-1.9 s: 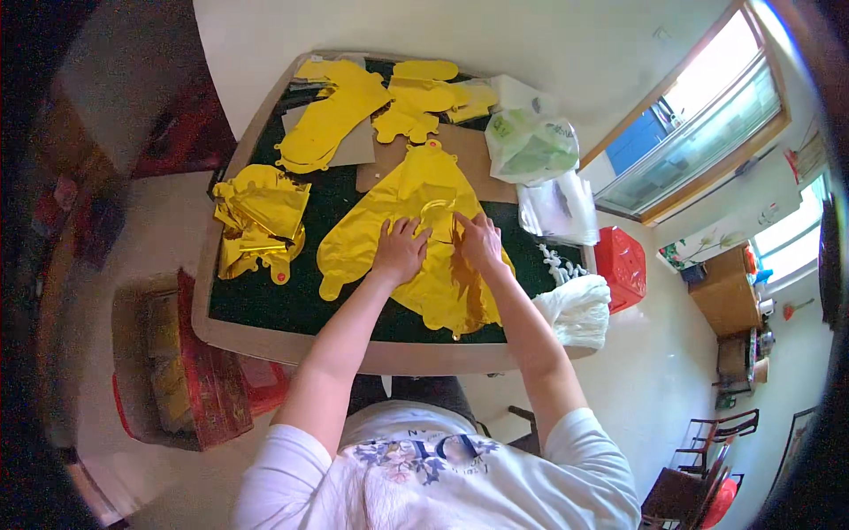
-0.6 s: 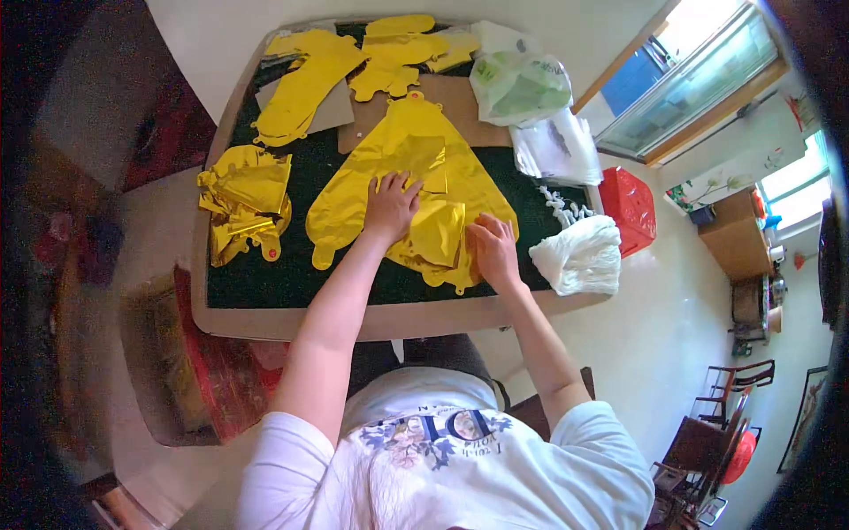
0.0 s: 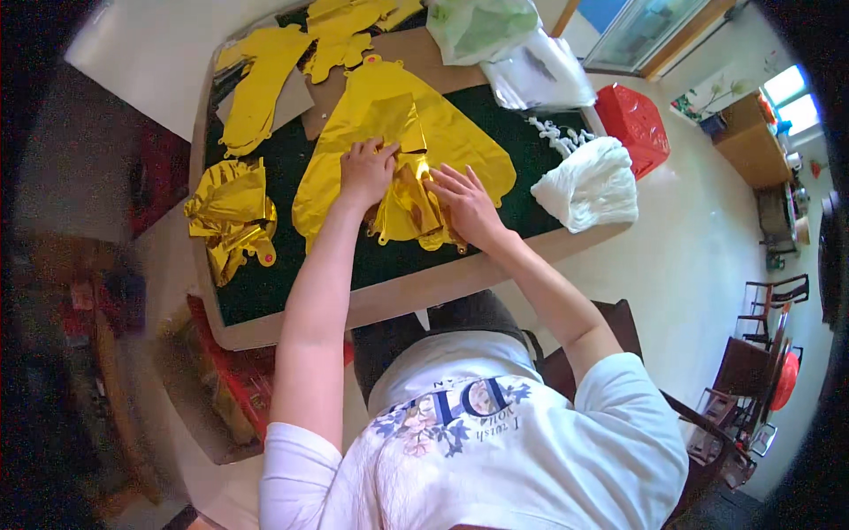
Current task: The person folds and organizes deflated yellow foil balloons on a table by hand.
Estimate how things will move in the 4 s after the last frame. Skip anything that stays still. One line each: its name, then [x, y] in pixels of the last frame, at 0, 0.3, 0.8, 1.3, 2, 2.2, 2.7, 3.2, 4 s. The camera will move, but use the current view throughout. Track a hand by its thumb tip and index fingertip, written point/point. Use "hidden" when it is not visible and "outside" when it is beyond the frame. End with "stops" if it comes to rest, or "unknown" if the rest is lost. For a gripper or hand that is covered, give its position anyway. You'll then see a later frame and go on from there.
left hand: [391, 159]/[394, 145] [397, 162]/[393, 147] [405, 174]/[394, 146] [403, 162]/[394, 137] [415, 166]/[410, 144] [414, 166]/[410, 144] [417, 166]/[410, 143] [421, 171]/[412, 144] [421, 174]/[413, 145]
right hand: [452, 200]/[430, 181] [444, 200]/[425, 187] [430, 188]/[419, 167] [422, 182]/[420, 155] [423, 181]/[425, 151] [424, 180]/[424, 151] [441, 197]/[430, 177] [452, 221]/[439, 205] [476, 199]/[488, 197]

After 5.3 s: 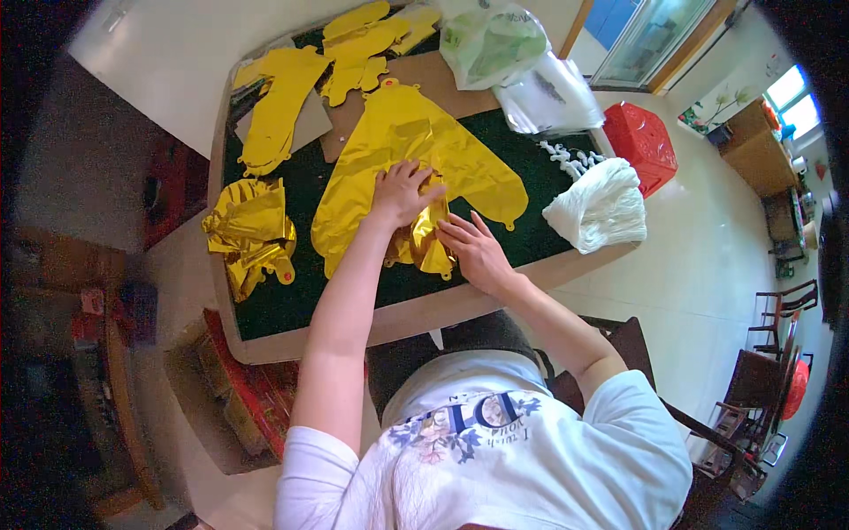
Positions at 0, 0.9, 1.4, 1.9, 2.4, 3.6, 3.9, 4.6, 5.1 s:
left hand: [437, 192]/[427, 166] [440, 204]/[427, 167] [442, 206]/[430, 169] [444, 206]/[431, 168] [437, 214]/[431, 174] [436, 215]/[430, 169] [408, 190]/[420, 168] [405, 174]/[413, 155] [443, 199]/[436, 162]
right hand: [460, 252]/[440, 233] [494, 240]/[481, 230] [513, 186]/[524, 178] [486, 174]/[493, 175] [471, 146]/[467, 130] [483, 177]/[472, 158] [476, 196]/[459, 175] [470, 204]/[450, 181] [471, 212]/[453, 192]

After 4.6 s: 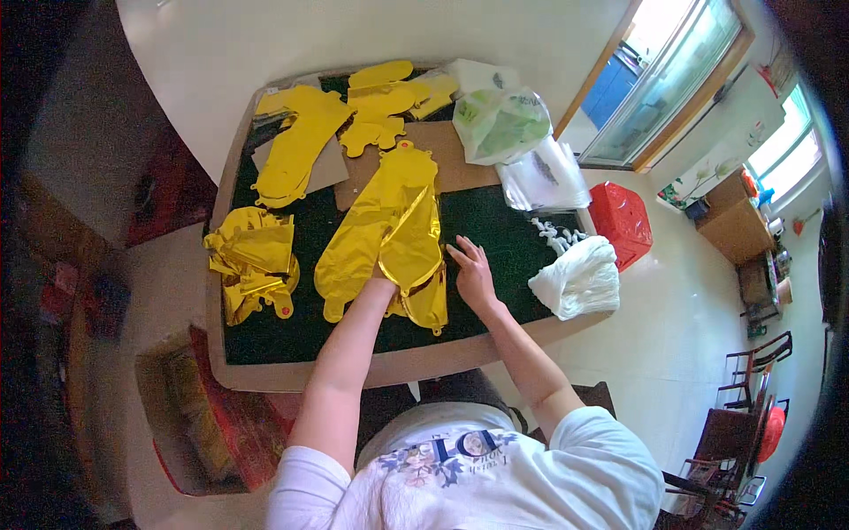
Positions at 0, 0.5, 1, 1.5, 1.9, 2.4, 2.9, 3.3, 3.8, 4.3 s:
left hand: [409, 234]/[416, 218] [438, 262]/[435, 227] [378, 226]/[379, 203] [436, 275]/[433, 251] [438, 278]/[435, 254] stops
right hand: [463, 269]/[447, 246] [462, 276]/[448, 256] [449, 274]/[438, 256] [451, 271]/[441, 256] [440, 213]/[435, 193] [432, 192]/[433, 178] [435, 184]/[438, 169] [444, 182]/[440, 167] [462, 251]/[438, 233] [463, 223]/[440, 206]

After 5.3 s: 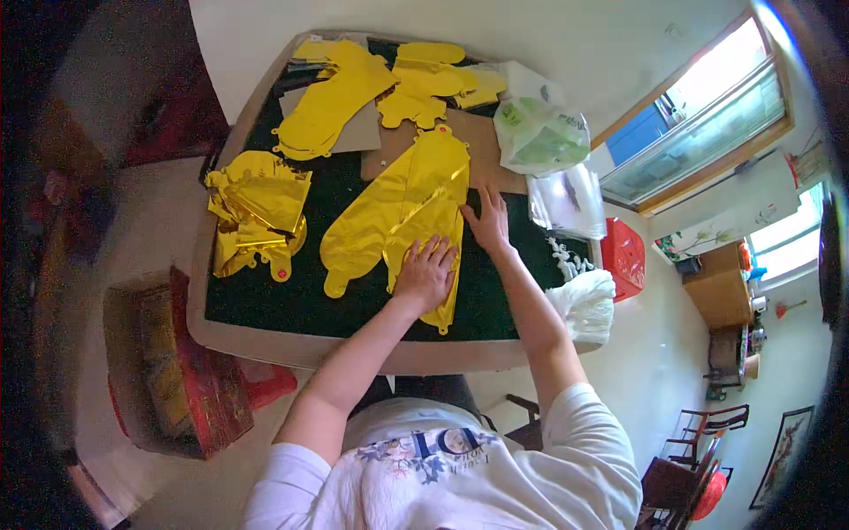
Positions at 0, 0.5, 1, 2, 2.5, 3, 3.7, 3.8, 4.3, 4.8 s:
left hand: [450, 273]/[453, 249] [448, 269]/[451, 245] [446, 266]/[451, 243] [448, 261]/[447, 238] [428, 279]/[429, 255] [426, 274]/[427, 253] [402, 232]/[389, 230] [416, 238]/[411, 232] [412, 260]/[418, 243] [382, 232]/[378, 214]
right hand: [464, 207]/[481, 179] [461, 248]/[481, 212] [453, 307]/[472, 264] [455, 245]/[456, 224] [459, 240]/[459, 221] [441, 246]/[445, 224] [436, 245]/[440, 223] [438, 245]/[441, 224] [438, 246]/[436, 218] [437, 246]/[432, 221]

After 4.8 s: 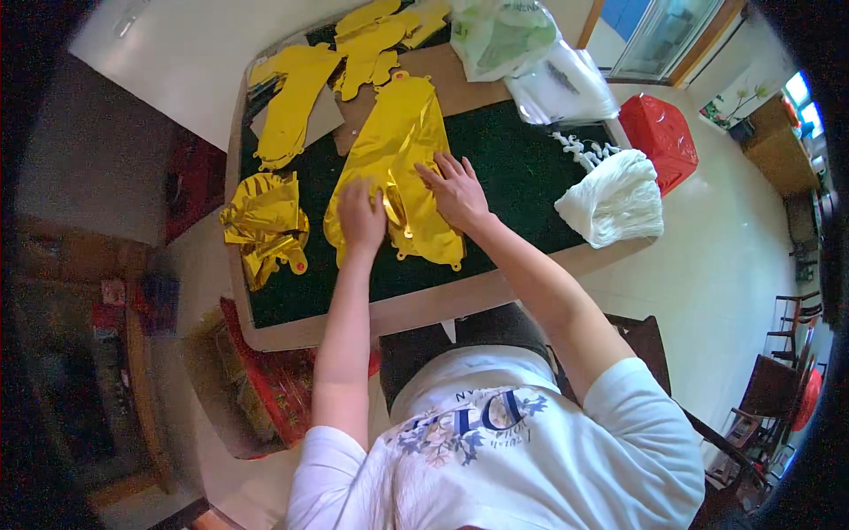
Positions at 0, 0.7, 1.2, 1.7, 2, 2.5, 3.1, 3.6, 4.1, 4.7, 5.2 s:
large gold foil balloon: [401, 168] [405, 168] [417, 168] stops
left hand: [377, 194]/[367, 180] [365, 179]/[354, 181] [414, 167]/[408, 167] [400, 174]/[395, 155] [387, 167]/[385, 153] [382, 148]/[385, 141] [372, 166]/[373, 157] [385, 148]/[384, 129] [395, 142]/[388, 124] stops
right hand: [436, 186]/[420, 164] [438, 185]/[423, 163] [439, 191]/[428, 166] [433, 188]/[425, 166] [437, 190]/[424, 166] [441, 188]/[428, 166] [441, 190]/[427, 167] [441, 191]/[426, 168] [444, 191]/[429, 168] [443, 189]/[428, 170] [438, 201]/[428, 181]

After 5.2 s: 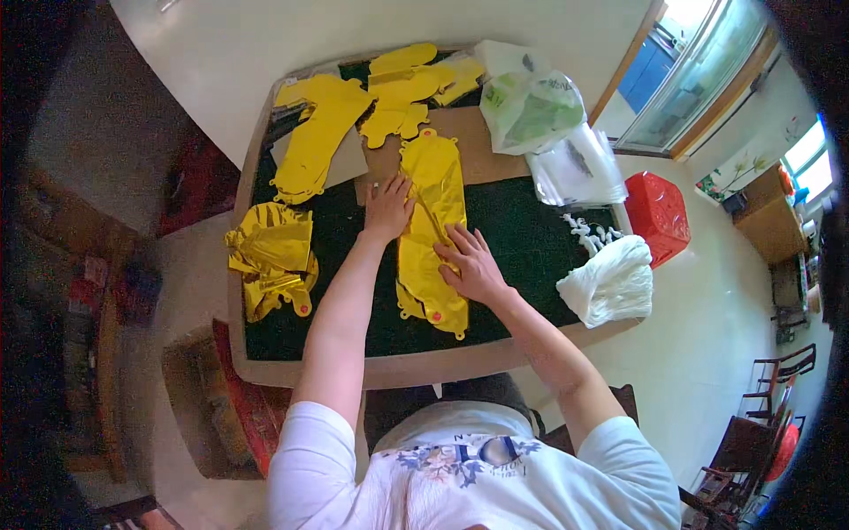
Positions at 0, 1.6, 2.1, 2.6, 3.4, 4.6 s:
left hand: [411, 200]/[407, 180] [396, 171]/[388, 171] [390, 167]/[385, 172] [395, 204]/[390, 212] [402, 187]/[399, 196] [405, 252]/[400, 271]

